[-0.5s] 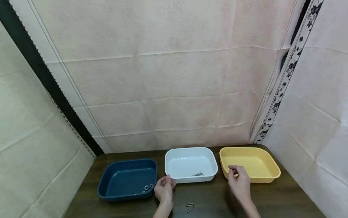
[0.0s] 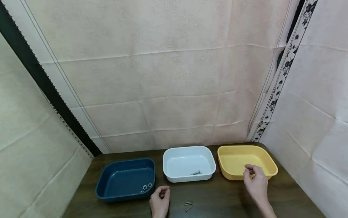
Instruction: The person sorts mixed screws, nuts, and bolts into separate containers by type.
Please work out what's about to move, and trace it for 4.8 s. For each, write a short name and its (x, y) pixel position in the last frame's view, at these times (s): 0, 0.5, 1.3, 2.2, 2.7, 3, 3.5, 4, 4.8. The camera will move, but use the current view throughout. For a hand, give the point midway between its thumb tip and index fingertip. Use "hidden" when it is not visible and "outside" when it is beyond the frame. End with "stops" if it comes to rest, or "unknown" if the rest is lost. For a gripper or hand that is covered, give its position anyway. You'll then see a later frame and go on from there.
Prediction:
brass screw: (189, 202) (189, 202) (189, 202) (189, 202) (189, 202) (190, 201) (189, 200) (190, 198) (201, 181)
left hand: (168, 188) (173, 194) (177, 195) (185, 196) (187, 198) (187, 199) (188, 201) (187, 198) (199, 181)
right hand: (245, 168) (279, 170) (275, 171) stops

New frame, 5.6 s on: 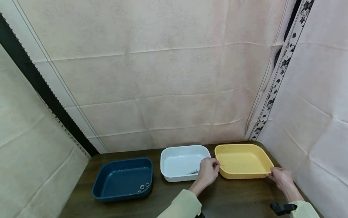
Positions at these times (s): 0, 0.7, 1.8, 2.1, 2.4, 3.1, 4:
brass screw: (222, 165) (229, 165) (221, 156) stops
left hand: (218, 165) (226, 165) (214, 168) (206, 174) (199, 180) (188, 192) (184, 199)

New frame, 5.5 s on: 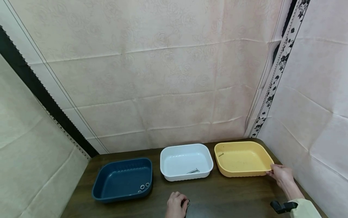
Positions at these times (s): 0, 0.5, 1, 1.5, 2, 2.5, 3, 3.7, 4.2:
brass screw: (188, 202) (188, 202) (187, 199) (192, 190) (204, 175) (217, 164) (225, 161) (230, 160) hidden
left hand: (187, 201) (187, 202) (187, 198) (193, 189) (204, 174) (216, 163) (223, 161) (228, 160) (223, 157)

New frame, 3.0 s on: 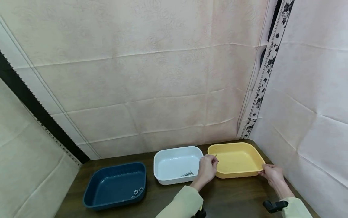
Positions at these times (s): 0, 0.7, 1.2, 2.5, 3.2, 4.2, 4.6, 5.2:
brass screw: (194, 214) (194, 214) (194, 214) (194, 214) (194, 214) (197, 215) (198, 211) (208, 187)
left hand: (216, 162) (221, 161) (216, 158) (193, 203) (195, 209) (196, 213) (197, 208) (206, 188)

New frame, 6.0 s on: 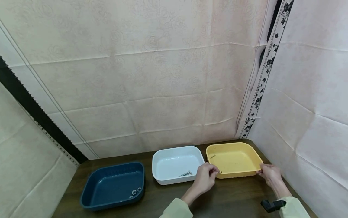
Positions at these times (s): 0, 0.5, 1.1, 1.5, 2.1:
brass screw: (219, 172) (222, 166) (225, 165) (225, 165) (222, 172)
left hand: (217, 172) (219, 166) (222, 165) (222, 165) (220, 164)

